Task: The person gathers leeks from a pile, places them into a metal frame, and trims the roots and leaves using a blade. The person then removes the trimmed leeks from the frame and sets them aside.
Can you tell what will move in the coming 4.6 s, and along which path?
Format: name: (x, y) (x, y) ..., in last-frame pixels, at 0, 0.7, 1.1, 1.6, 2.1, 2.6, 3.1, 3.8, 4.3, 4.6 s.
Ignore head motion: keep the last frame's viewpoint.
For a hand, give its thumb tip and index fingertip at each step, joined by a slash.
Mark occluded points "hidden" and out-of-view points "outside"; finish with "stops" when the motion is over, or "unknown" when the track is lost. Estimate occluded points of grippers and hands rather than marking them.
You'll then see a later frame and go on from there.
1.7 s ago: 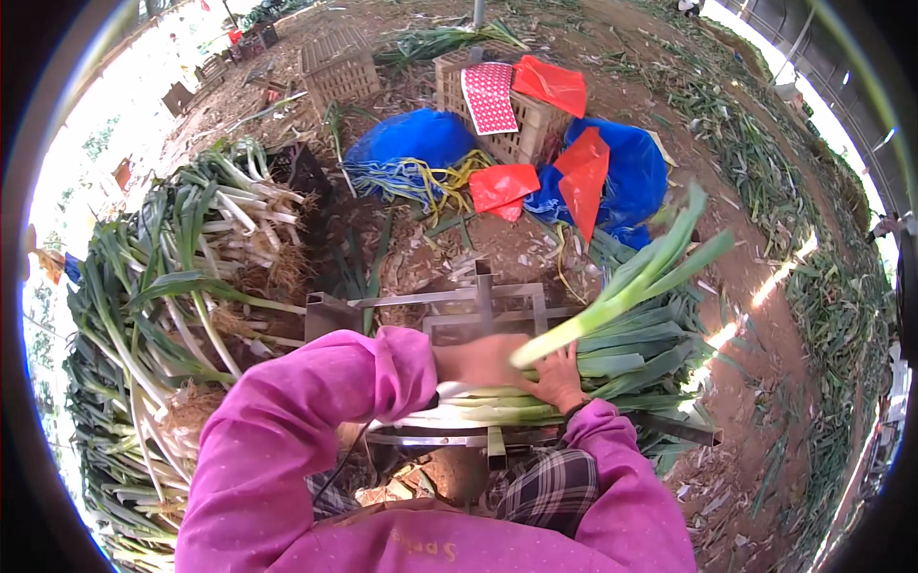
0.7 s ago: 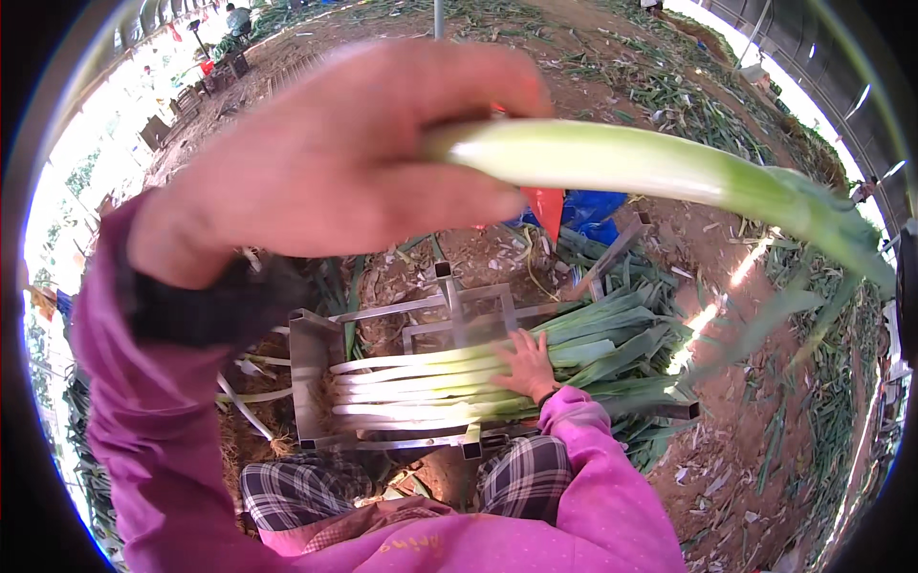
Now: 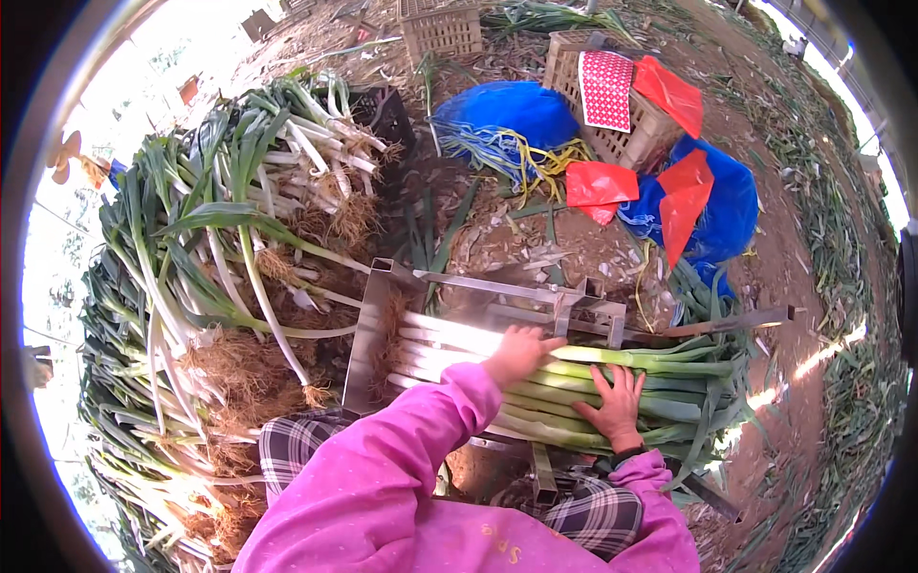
leek with long pale stalk: (567, 352) (564, 354) (527, 346) stops
leek with long green leaves: hidden hidden hidden hidden hidden hidden (269, 160) (305, 196) (572, 399) (584, 388)
left hand: (552, 354)/(564, 333) (548, 349)/(537, 342) (464, 319)/(457, 325) (328, 155)/(331, 152) (360, 158)/(357, 144) (302, 246)/(300, 237) (272, 167)/(265, 166) (293, 177)/(300, 183) (446, 486)/(490, 418) (535, 396)/(549, 369)
right hand: (575, 403)/(594, 364) (620, 359)/(629, 341) (591, 386)/(611, 347) (594, 397)/(616, 353) (596, 405)/(614, 362) (595, 398)/(615, 356) (592, 398)/(613, 356) (583, 390)/(610, 349) (576, 371)/(602, 331) (581, 375)/(599, 337)

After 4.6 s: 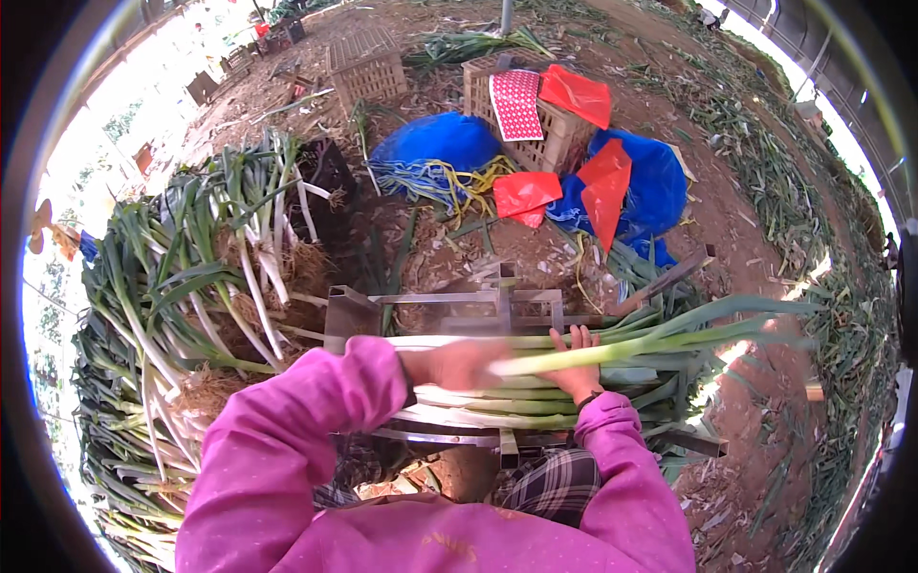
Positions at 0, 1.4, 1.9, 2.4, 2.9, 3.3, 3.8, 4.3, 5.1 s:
leek with long green leaves: (538, 364) (450, 312) (450, 312) (450, 312) (450, 312) (450, 312) (450, 312) (450, 312) hidden
white-stalked leek with roots: hidden (249, 246) (249, 246) (249, 246) (261, 259) (238, 250) (276, 228) (285, 227) (533, 295)
left hand: (496, 378)/(505, 354) (431, 294)/(424, 292) (273, 265)/(273, 261) (300, 240)/(295, 239) (272, 257)/(265, 246) (248, 226)/(249, 222) (296, 244)/(299, 245) (328, 209)/(328, 216) (558, 325)/(571, 297)
right hand: (548, 365)/(557, 327) (553, 355)/(566, 328) (554, 354)/(569, 328) (549, 353)/(565, 326) (552, 355)/(568, 328) (551, 354)/(567, 327) (547, 351)/(564, 323) (557, 358)/(576, 332) (551, 342)/(560, 322)

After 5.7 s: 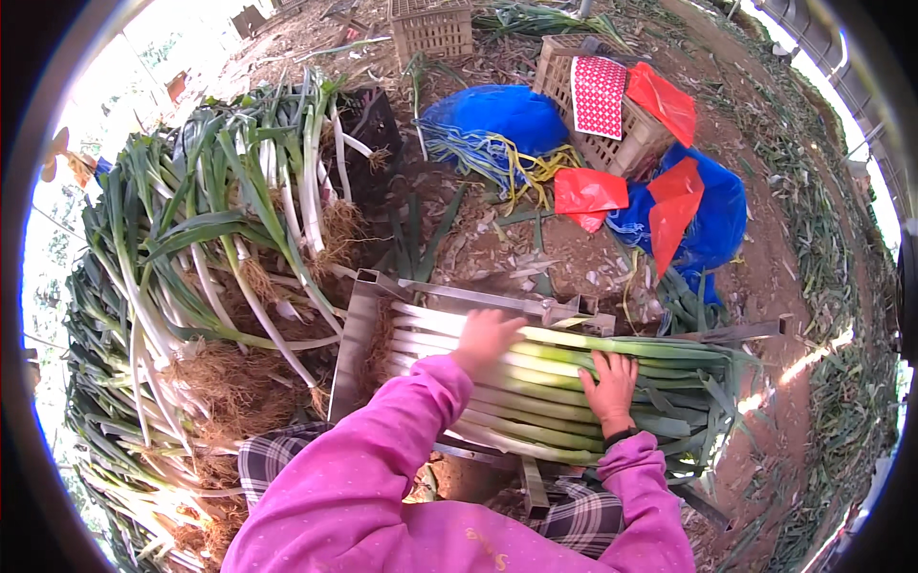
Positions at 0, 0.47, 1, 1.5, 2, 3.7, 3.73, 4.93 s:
white-stalked leek with roots: (545, 337) (508, 335) (508, 335) (508, 335) (508, 335) hidden hidden hidden
leek with broad forked leaves: hidden hidden hidden hidden (225, 191) (640, 366) (675, 384) (531, 333)
left hand: (520, 336)/(528, 319) (484, 327)/(485, 318) (429, 296)/(431, 291) (302, 225)/(292, 231) (233, 188)/(228, 188) (585, 455)/(620, 369) (596, 472)/(639, 392) (496, 329)/(498, 308)
right hand: (580, 369)/(594, 351) (586, 358)/(593, 335) (582, 364)/(588, 342) (580, 362)/(587, 341) (566, 360)/(573, 338) (569, 354)/(576, 332) (570, 356)/(577, 333) (568, 366)/(585, 353)

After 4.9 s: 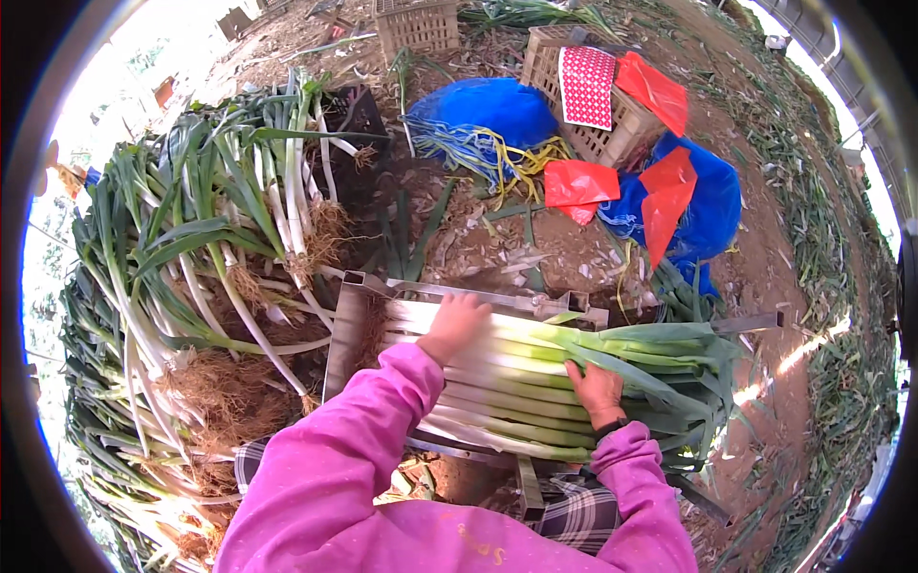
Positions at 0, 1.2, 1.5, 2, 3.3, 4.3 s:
left hand: (492, 326)/(494, 305) (468, 313)/(451, 314) (452, 307)/(442, 311) (488, 320)/(485, 310) (436, 238)/(442, 229) (496, 335)/(504, 326)
right hand: (566, 362)/(582, 349) (586, 349)/(593, 344) (679, 370)/(683, 370) (589, 338)/(592, 326) (576, 341)/(581, 330) (571, 337)/(578, 328)

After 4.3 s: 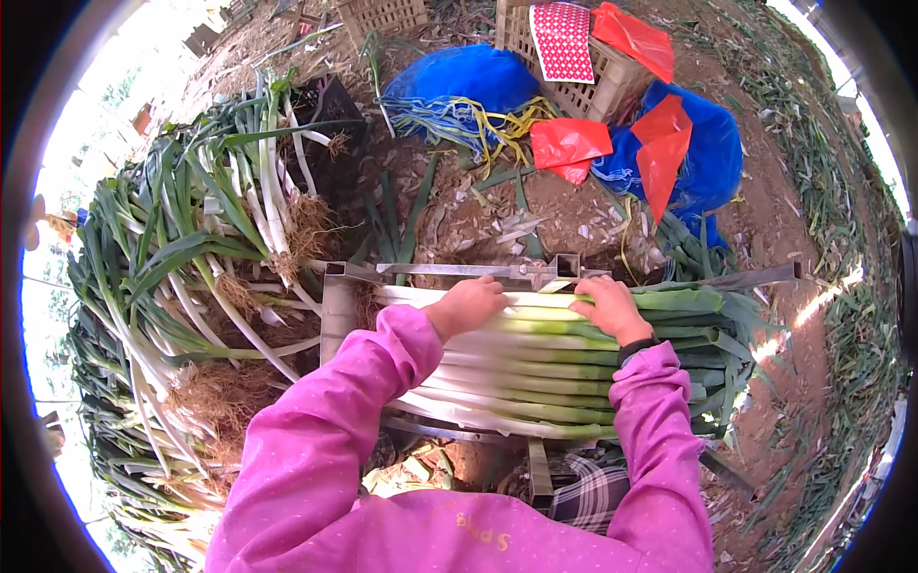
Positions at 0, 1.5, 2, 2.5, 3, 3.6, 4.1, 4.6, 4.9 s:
leek with bent leaf and roots: hidden (238, 319) (238, 319) (238, 319) (238, 319) (238, 319) (233, 291) (204, 311) (179, 316)
left hand: (494, 308)/(502, 299) (429, 279)/(425, 280) (416, 269)/(411, 262) (439, 297)/(437, 290) (465, 402)/(461, 359) (315, 356)/(313, 353) (259, 339)/(266, 337) (149, 381)/(155, 383) (147, 345)/(153, 339)
right hand: (574, 303)/(581, 292) (573, 307)/(577, 295) (571, 305)/(575, 291) (567, 316)/(573, 287) (584, 407)/(578, 358) (636, 372)/(630, 355) (475, 353)/(469, 309) (205, 402)/(208, 388) (164, 430)/(164, 404)

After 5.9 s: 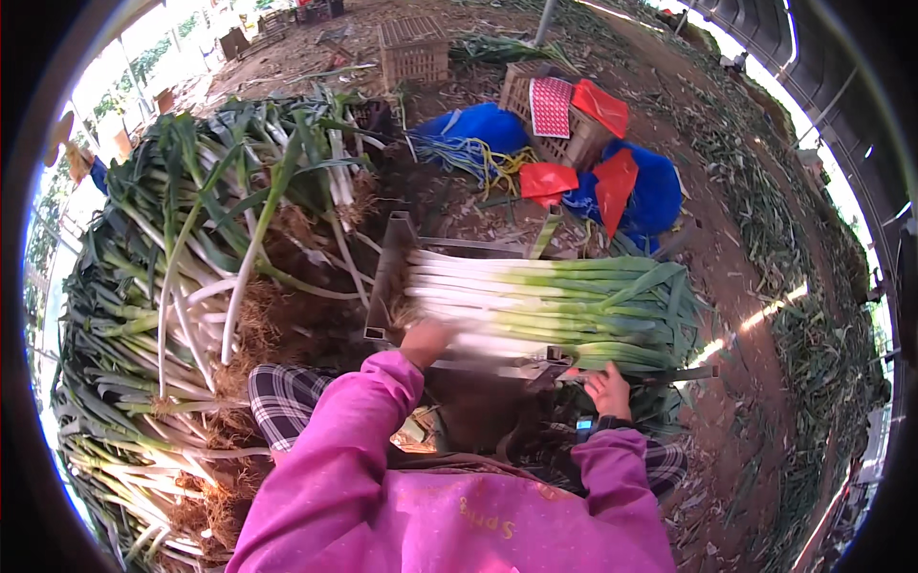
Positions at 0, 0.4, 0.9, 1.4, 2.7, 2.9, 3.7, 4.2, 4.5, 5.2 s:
leek with bent leaf and roots: (250, 258) (250, 258) (250, 258) (256, 238) (503, 349) (507, 351) hidden hidden hidden hidden
thick leek with bushy roots: (524, 348) (504, 354) (504, 349) (504, 349) hidden hidden hidden hidden hidden hidden
pair of slender leeks: hidden hidden hidden hidden hidden hidden (170, 290) (162, 296) (395, 278) (485, 322)
left hand: (447, 341)/(457, 329) (418, 349)/(425, 341) (308, 265)/(303, 264) (250, 277)/(242, 270) (449, 351)/(461, 333) (452, 351)/(461, 336) (172, 308)/(167, 320) (187, 338)/(183, 315) (373, 348)/(378, 309) (463, 320)/(469, 310)
right hand: (611, 356)/(601, 357) (559, 360)/(557, 347) (564, 359)/(561, 348) (560, 353)/(559, 344) (579, 354)/(586, 331) (558, 371)/(547, 348) (629, 315)/(635, 300) (368, 294)/(367, 267) (499, 220)/(440, 178) (570, 309)/(576, 287)

